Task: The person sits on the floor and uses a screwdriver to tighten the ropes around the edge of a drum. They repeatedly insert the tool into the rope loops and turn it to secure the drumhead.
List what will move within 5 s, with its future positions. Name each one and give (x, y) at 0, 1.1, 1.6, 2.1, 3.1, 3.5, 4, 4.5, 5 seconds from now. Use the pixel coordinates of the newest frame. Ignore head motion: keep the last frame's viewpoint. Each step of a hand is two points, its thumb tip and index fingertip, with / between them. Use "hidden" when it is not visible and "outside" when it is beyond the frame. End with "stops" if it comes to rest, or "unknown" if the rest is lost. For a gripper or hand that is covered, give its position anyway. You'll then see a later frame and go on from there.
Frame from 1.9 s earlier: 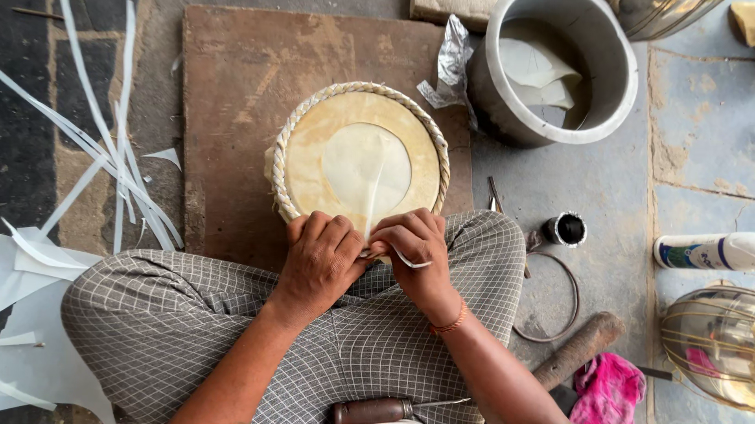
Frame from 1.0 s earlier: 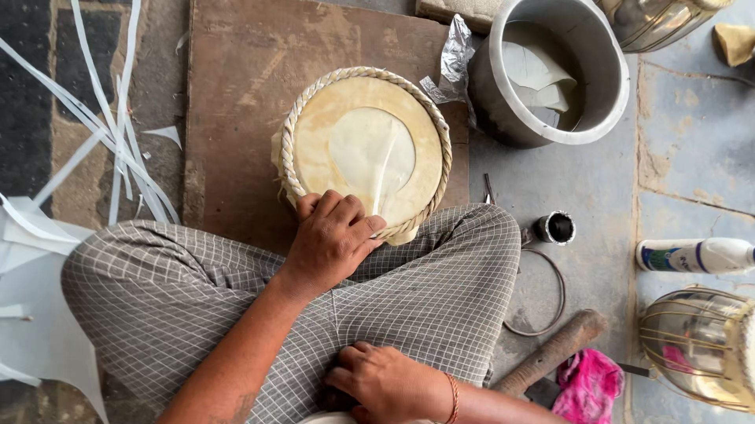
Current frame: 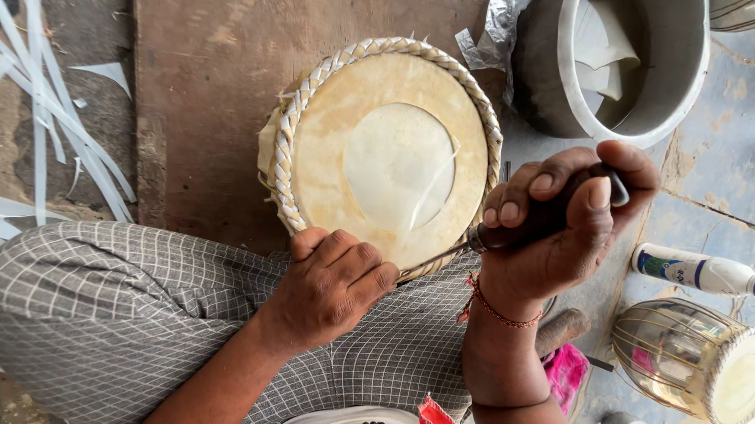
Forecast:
tabla drum with braided rim: (385, 158) (385, 162) (384, 163) (383, 165) (393, 166) stops
wooden-handled screwdriver (awl): (519, 221) (466, 164) (506, 328) (462, 340) (400, 342) (400, 342) (400, 342) (396, 324) (392, 315)
white lacing strip: (419, 212) (404, 228) (413, 215) (412, 223) (427, 308) (417, 293) (415, 282) (391, 222) (397, 221)
left hand: (387, 282)/(388, 278) (396, 285)/(388, 275) (394, 287)/(391, 271) (394, 278)/(388, 271) (407, 273)/(414, 271) (408, 314)/(394, 308) (416, 291)/(401, 294) (376, 229)/(366, 229) (385, 234)/(377, 237)
right hand: (611, 187)/(604, 157) (449, 132)/(489, 105) (523, 351)/(532, 320) (459, 356)/(456, 313) (452, 295)/(416, 300) (425, 334)/(412, 305) (428, 301)/(414, 271) (377, 348)/(396, 286) (373, 346)/(390, 285)

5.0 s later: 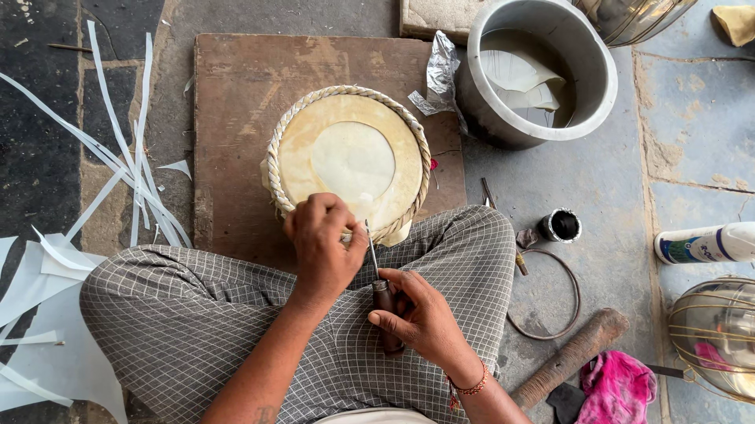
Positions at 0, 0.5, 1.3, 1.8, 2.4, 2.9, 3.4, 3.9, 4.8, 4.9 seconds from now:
wooden-handled screwdriver (awl): (383, 298) (383, 300) (402, 378) (402, 378) (402, 378) (402, 378) (400, 380) (463, 212) (442, 174) (436, 171)
white lacing strip: (361, 206) (360, 216) (361, 226) (402, 271) (383, 257) (391, 265) stops
left hand: (360, 225)/(353, 226) (363, 226)/(356, 229) (352, 242)/(353, 234) (351, 251)/(356, 233) (367, 256)/(361, 242) (358, 250)/(356, 244) (362, 255)/(362, 241) (378, 256)/(374, 240) (380, 261)/(375, 253) (378, 258)/(375, 251)
right hand: (368, 321)/(378, 273) (369, 323)/(381, 276) (377, 311)/(382, 290) (477, 257)/(465, 288) (397, 268)/(397, 276) (370, 231)/(382, 225) (443, 389)/(418, 356) (495, 229)/(493, 186) (463, 139)/(485, 128) (452, 139)/(474, 124)

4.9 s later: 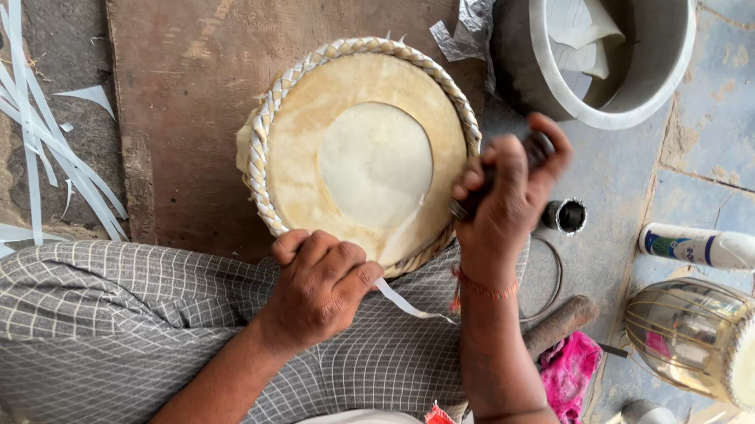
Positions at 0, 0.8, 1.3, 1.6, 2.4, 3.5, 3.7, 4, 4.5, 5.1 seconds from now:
wooden-handled screwdriver (awl): (481, 191) (461, 316) (390, 314) (406, 324) (406, 324) (386, 301) stops
white lacing strip: (408, 307) (408, 307) (424, 309) (417, 294) (402, 255) (419, 302) stops
left hand: (383, 279)/(379, 271) (382, 273)/(375, 263) (382, 248)/(376, 227) (403, 238)/(404, 240) (399, 249)/(392, 251) (400, 227)/(383, 226) (399, 228)/(382, 225) (383, 219)/(366, 220) (380, 213)/(365, 215) (384, 219)/(368, 221)
right hand: (509, 141)/(539, 121) (471, 344)/(479, 310) (389, 337)/(395, 286) (437, 288)/(424, 268) (406, 261)/(409, 260) (369, 315)/(396, 279) (371, 318)/(396, 281) stops

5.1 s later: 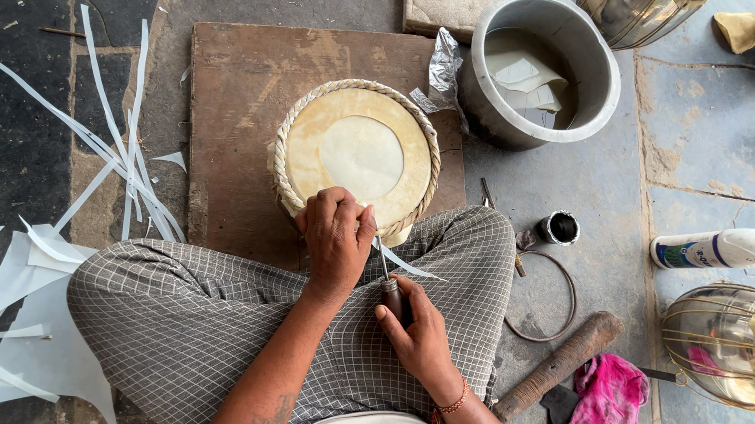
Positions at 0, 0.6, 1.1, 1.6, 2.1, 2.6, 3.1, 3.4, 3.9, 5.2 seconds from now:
tabla drum with braided rim: (355, 161) (357, 162) (355, 161) (355, 161) (355, 161) (356, 159) (356, 161) (356, 158) (345, 151) (347, 142)
wooden-handled screwdriver (awl): (390, 296) (393, 295) (392, 295) (390, 296) (412, 336) (408, 382) (408, 382) (408, 382) (417, 366) (402, 182)
white lacing strip: (403, 265) (404, 265) (404, 265) (405, 266) (408, 262) (370, 244) (390, 291) (383, 251) (400, 184) (442, 138)
left hand: (375, 210)/(363, 214) (370, 208)/(359, 210) (371, 207)/(359, 209) (381, 224)/(370, 224) (373, 237)/(371, 234) (370, 245)/(369, 221) (372, 247)/(371, 234) (367, 239)/(373, 229) (369, 155)/(362, 147) (388, 122)/(365, 107)
right hand: (378, 310)/(392, 279) (380, 310)/(391, 280) (378, 309)/(391, 280) (379, 312)/(392, 281) (405, 369)/(398, 321) (381, 244)/(389, 248) (404, 234)/(397, 244) (412, 256)/(405, 261) (428, 394)/(412, 360) (391, 204)/(407, 164)

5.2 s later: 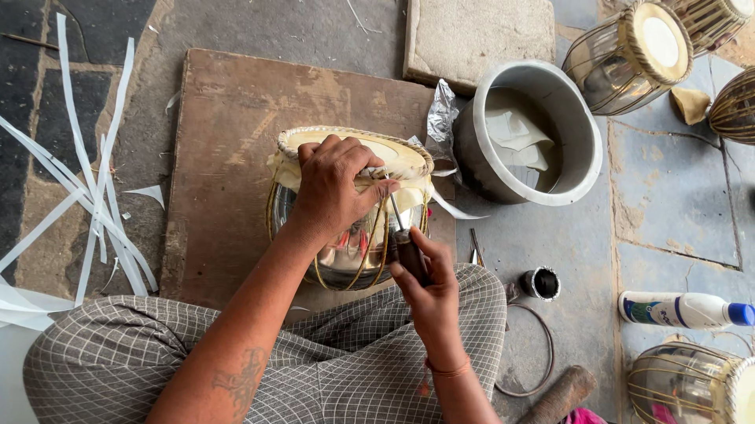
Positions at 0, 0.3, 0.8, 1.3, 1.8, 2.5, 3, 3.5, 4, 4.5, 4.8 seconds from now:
tabla drum with braided rim: (352, 200) (351, 204) (364, 235) (356, 238) (356, 234) (356, 233) (357, 232) (353, 226) (337, 216) (369, 229) (367, 224)
wooden-handled screwdriver (awl): (407, 247) (395, 246) (380, 313) (380, 313) (380, 313) (380, 313) (380, 313) (385, 311) (389, 331) hidden hidden
white lacing strip: (448, 206) (448, 206) (410, 269) (396, 223) (375, 219) (372, 220) (383, 226) (376, 237) (357, 192) (434, 265) (402, 266)
left hand: (399, 188)/(376, 170) (391, 187)/(370, 175) (400, 252)/(394, 252) (386, 231)/(377, 226) (393, 235)/(377, 228) (389, 231)/(370, 231) (398, 241)/(382, 238) (388, 230)/(377, 221) (360, 200)/(365, 187) (399, 253)/(392, 244) (395, 252)/(392, 235)
right hand: (393, 267)/(412, 227) (400, 265)/(397, 232) (417, 283)/(402, 283) (413, 243)/(411, 226) (416, 235)/(420, 203) (415, 234)/(411, 219) (402, 237)/(407, 209) (371, 331)/(386, 282) (393, 329)/(395, 293) (401, 293)/(408, 278) (393, 284)/(409, 287)

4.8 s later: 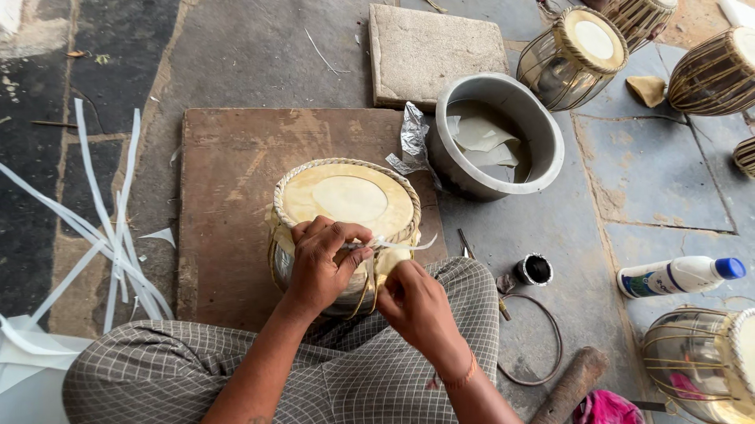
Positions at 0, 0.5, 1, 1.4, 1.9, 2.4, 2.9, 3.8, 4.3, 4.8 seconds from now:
tabla drum with braided rim: (344, 230) (347, 226) (345, 228) (348, 229) (342, 231) (332, 227) (330, 228) (323, 219) (326, 222) (340, 233)
wooden-handled screwdriver (awl): hidden hidden hidden hidden hidden (426, 309) (423, 307) (391, 285) (384, 284) (379, 315)
white lacing strip: (377, 259) (390, 245) (387, 252) (385, 281) (394, 278) (394, 278) (394, 278) (394, 278) (394, 278) (387, 285)
left hand: (373, 251)/(367, 235) (376, 252)/(373, 231) (375, 253)/(372, 236) (377, 254)/(380, 240) (377, 247)/(370, 243) (357, 227)/(349, 230) (371, 244)/(352, 231) (369, 230)/(338, 215) (368, 232)/(340, 225) (371, 251)/(371, 247)
right hand: (379, 283)/(393, 283) (379, 270)/(393, 271) (387, 288)/(399, 285) (397, 318)/(399, 319) outside (424, 329)/(426, 287) (418, 326)/(419, 282) (381, 303)/(392, 269) (376, 299)/(389, 265) (404, 312)/(404, 303)

